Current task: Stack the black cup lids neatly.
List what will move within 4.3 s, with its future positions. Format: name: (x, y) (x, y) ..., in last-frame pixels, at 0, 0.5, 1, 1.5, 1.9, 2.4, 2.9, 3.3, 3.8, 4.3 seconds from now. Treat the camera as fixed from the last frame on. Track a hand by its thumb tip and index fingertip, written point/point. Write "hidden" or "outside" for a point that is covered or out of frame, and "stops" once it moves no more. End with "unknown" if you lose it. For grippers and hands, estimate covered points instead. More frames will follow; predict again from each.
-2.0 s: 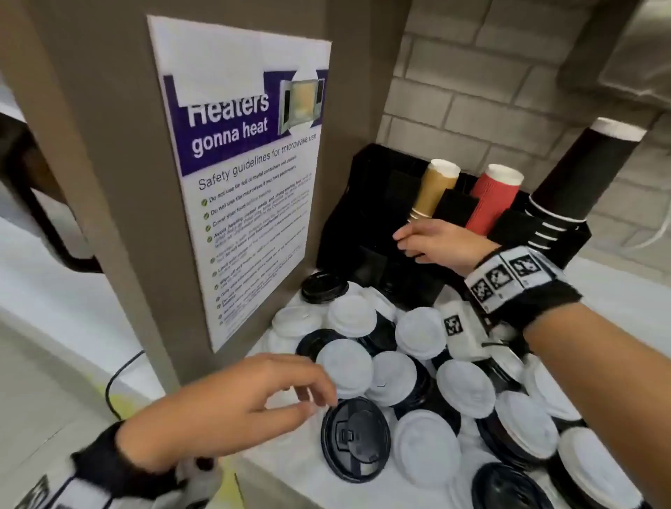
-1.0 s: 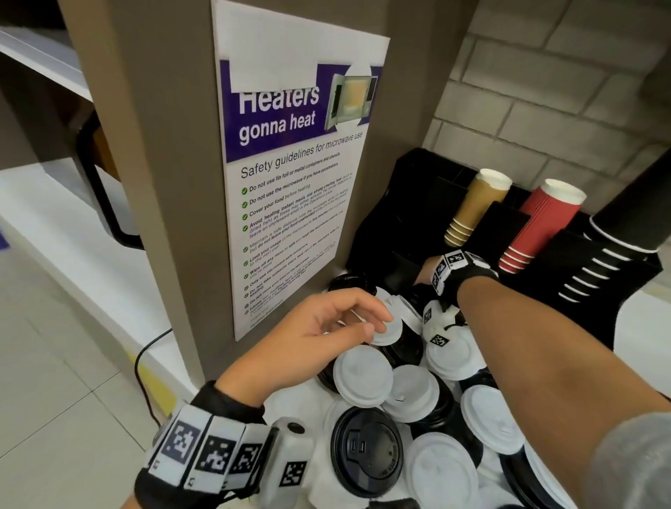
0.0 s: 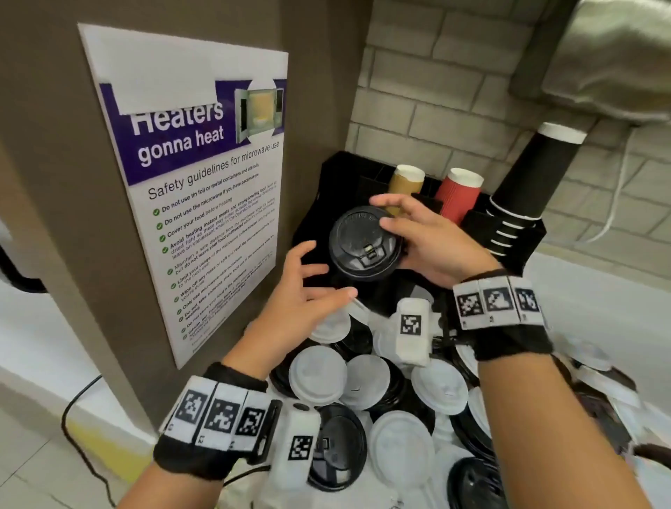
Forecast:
stack of black cup lids: (365, 244) (370, 293) (350, 311) (350, 315) (346, 314) (302, 274) (287, 278) (296, 277) (304, 280) (326, 297)
black cup lid: (355, 340) (355, 340) (355, 340) (355, 340) (355, 340) (355, 340) (343, 338) (341, 335) (357, 287) (343, 297)
left hand: (359, 288)/(322, 239) (379, 323)/(345, 258) (359, 311)/(353, 265) (354, 304)/(353, 273) (348, 301)/(350, 270) (311, 261)/(311, 250) (287, 259)/(298, 248) (302, 260)/(307, 247) (315, 260)/(318, 243) (330, 261)/(333, 248)
right hand: (378, 218)/(368, 200) (377, 308)/(376, 266) (355, 334)/(358, 269) (363, 341)/(360, 278) (356, 339)/(357, 266) (365, 266)/(362, 260) (347, 335)/(326, 313) (350, 355)/(340, 310) (355, 300)/(351, 259) (346, 309)/(340, 252)

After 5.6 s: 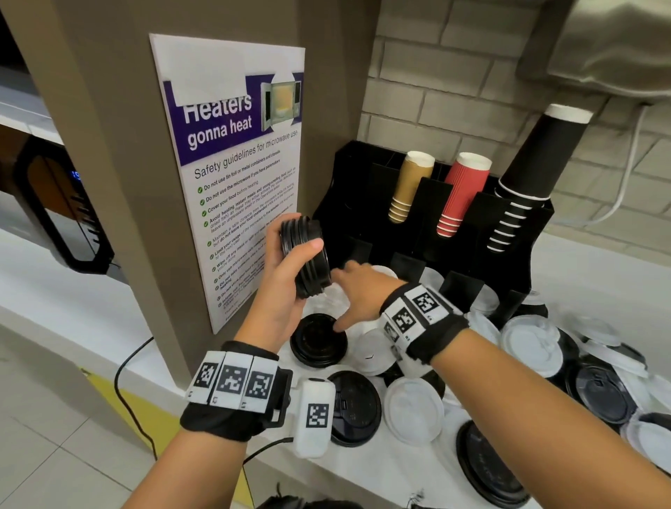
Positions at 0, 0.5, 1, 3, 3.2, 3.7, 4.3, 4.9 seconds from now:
stack of black cup lids: (305, 256) (308, 254) (330, 265) (321, 245) (330, 252) (364, 277) (371, 283) (321, 254)
black cup lid: (319, 340) (327, 316) (362, 267) hidden hidden hidden hidden hidden
black cup lid: hidden hidden hidden hidden (372, 212) (393, 266) (393, 282) hidden
left hand: (320, 244)/(307, 219) (320, 242)/(309, 218) (339, 244)/(337, 223) (317, 229)/(337, 223) (327, 236)/(348, 227) (369, 257)/(371, 247) (380, 273)/(375, 241) (327, 244)/(329, 232)
right hand: (334, 331)/(327, 278) (313, 329)/(307, 291) (362, 262)/(358, 234) (324, 227)/(324, 222) (370, 185)/(360, 191) (393, 279)/(390, 221) (388, 297)/(388, 239) (353, 395)/(340, 346)

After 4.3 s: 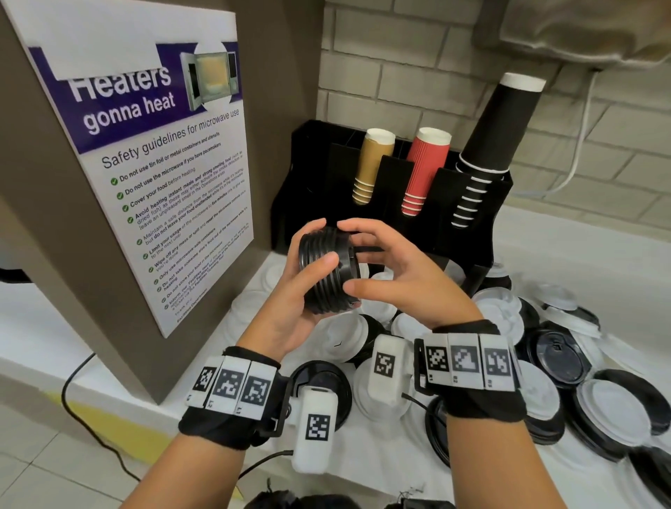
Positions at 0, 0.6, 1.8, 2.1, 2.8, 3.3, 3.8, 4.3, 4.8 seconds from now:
stack of black cup lids: (327, 271) (274, 244) (302, 263) (314, 262) (323, 266) (325, 265) (299, 269) (298, 273) (314, 275)
black cup lid: (323, 388) (325, 400) (349, 280) (366, 279) (341, 259) hidden hidden hidden hidden
black cup lid: (368, 340) (368, 340) (368, 340) (368, 340) (368, 340) (368, 340) (368, 340) (345, 337) (350, 260)
left hand: (333, 260)/(330, 225) (277, 233)/(282, 219) (303, 246)/(309, 238) (312, 246)/(324, 242) (321, 251)/(326, 236) (294, 241)/(335, 240) (286, 246)/(307, 239) (281, 248)/(299, 243) (289, 246)/(315, 240)
right hand: (345, 284)/(341, 223) (319, 386)/(305, 336) (339, 291)/(345, 238) (350, 295)/(362, 242) (340, 265)/(340, 216) (321, 270)/(326, 230) (372, 334)/(357, 333) (348, 348)/(346, 302) (362, 264)/(364, 226)

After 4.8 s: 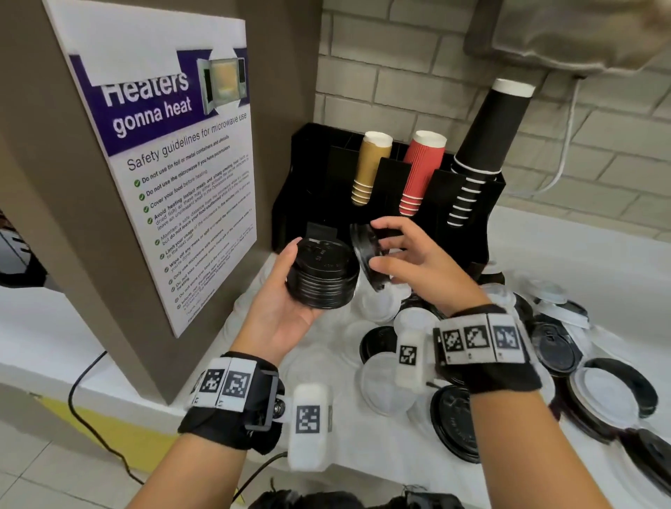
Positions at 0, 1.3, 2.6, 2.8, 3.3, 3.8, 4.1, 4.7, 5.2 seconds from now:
stack of black cup lids: (322, 273) (319, 270) (331, 278) (351, 292) (376, 304) (358, 288) (341, 280) (324, 285) (327, 286)
black cup lid: (379, 343) (372, 347) (400, 257) (391, 274) (391, 281) hidden hidden hidden hidden
white cup lid: hidden (418, 325) (418, 325) (418, 325) (418, 325) (418, 325) (410, 324) (378, 298) (378, 298)
left hand: (298, 245)/(323, 239) (308, 252)/(312, 239) (305, 251)/(324, 247) (328, 257)/(354, 258) (350, 269)/(376, 275) (343, 260)/(360, 256) (324, 255)/(337, 250) (305, 258)/(320, 251) (309, 261)/(325, 254)
right hand: (369, 262)/(370, 225) (393, 414)/(349, 353) (396, 270)/(409, 232) (383, 284)/(389, 247) (374, 298)/(374, 268) (417, 268)/(414, 255) (408, 348)/(405, 299) (411, 313)/(426, 294) (393, 317)/(392, 272)

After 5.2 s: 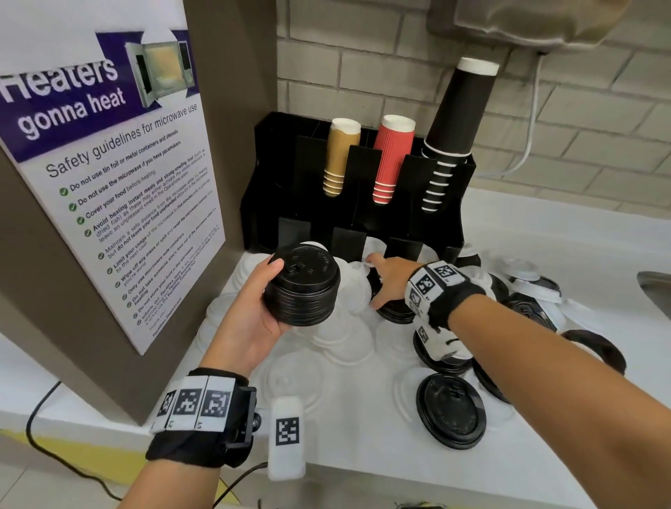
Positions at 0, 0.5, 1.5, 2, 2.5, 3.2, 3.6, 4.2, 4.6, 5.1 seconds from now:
stack of black cup lids: (301, 284) (289, 278) (333, 278) (350, 291) (340, 279) (332, 271) (342, 272) (356, 290) (353, 291) (341, 283)
black cup lid: (391, 300) (378, 303) (374, 241) (359, 268) (343, 259) hidden hidden hidden hidden hidden
black cup lid: hidden hidden (397, 303) (397, 303) (397, 303) (385, 275) (388, 250) (365, 266) (360, 269) (344, 265)
left hand: (279, 261)/(297, 252) (267, 255)/(283, 245) (319, 270)/(317, 240) (355, 299)/(344, 253) (338, 283)/(329, 245) (327, 273)/(316, 239) (343, 283)/(325, 237) (361, 303)/(348, 251) (353, 296)/(342, 250) (333, 278)/(331, 249)
right hand: (373, 309)/(369, 262) (349, 311)/(344, 260) (370, 267)/(370, 226) (363, 293)/(356, 257) (388, 246)/(372, 235) (377, 291)/(370, 249) (390, 252)/(387, 226) (362, 273)/(361, 242) (359, 281)/(361, 236) (403, 296)/(407, 270)

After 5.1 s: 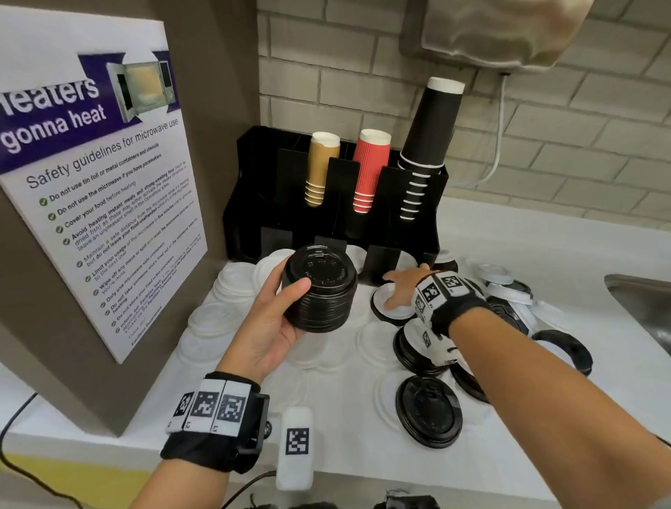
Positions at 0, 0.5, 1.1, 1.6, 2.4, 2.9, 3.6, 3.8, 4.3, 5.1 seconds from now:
stack of black cup lids: (319, 289) (309, 280) (305, 281) (309, 277) (363, 296) (358, 288) (354, 292) (365, 298) (382, 321) (390, 314)
black cup lid: (320, 270) (311, 261) (307, 261) (310, 256) hidden hidden hidden hidden hidden hidden
black cup lid: (388, 315) (388, 315) (388, 307) (396, 274) (372, 271) (362, 267) (356, 270) (366, 277) hidden hidden
black cup lid: (428, 410) (428, 410) (428, 410) (428, 410) (428, 410) (428, 410) (430, 390) (466, 321) (454, 310) (434, 304)
left hand: (311, 283)/(310, 256) (294, 276)/(295, 248) (291, 276)/(289, 247) (300, 281)/(292, 246) (362, 301)/(353, 262) (354, 280)/(343, 255) (353, 281)/(338, 261) (372, 307)/(348, 264) (395, 327)/(366, 279) (397, 324)/(371, 280)
right hand: (383, 302)/(387, 276) (385, 299)/(386, 273) (379, 310)/(388, 293) (385, 285)/(381, 255) (376, 284)/(370, 262) (412, 276)/(401, 277) (426, 423)/(401, 361) (428, 338)/(431, 285) (404, 306)/(406, 256) (391, 307)/(385, 277)

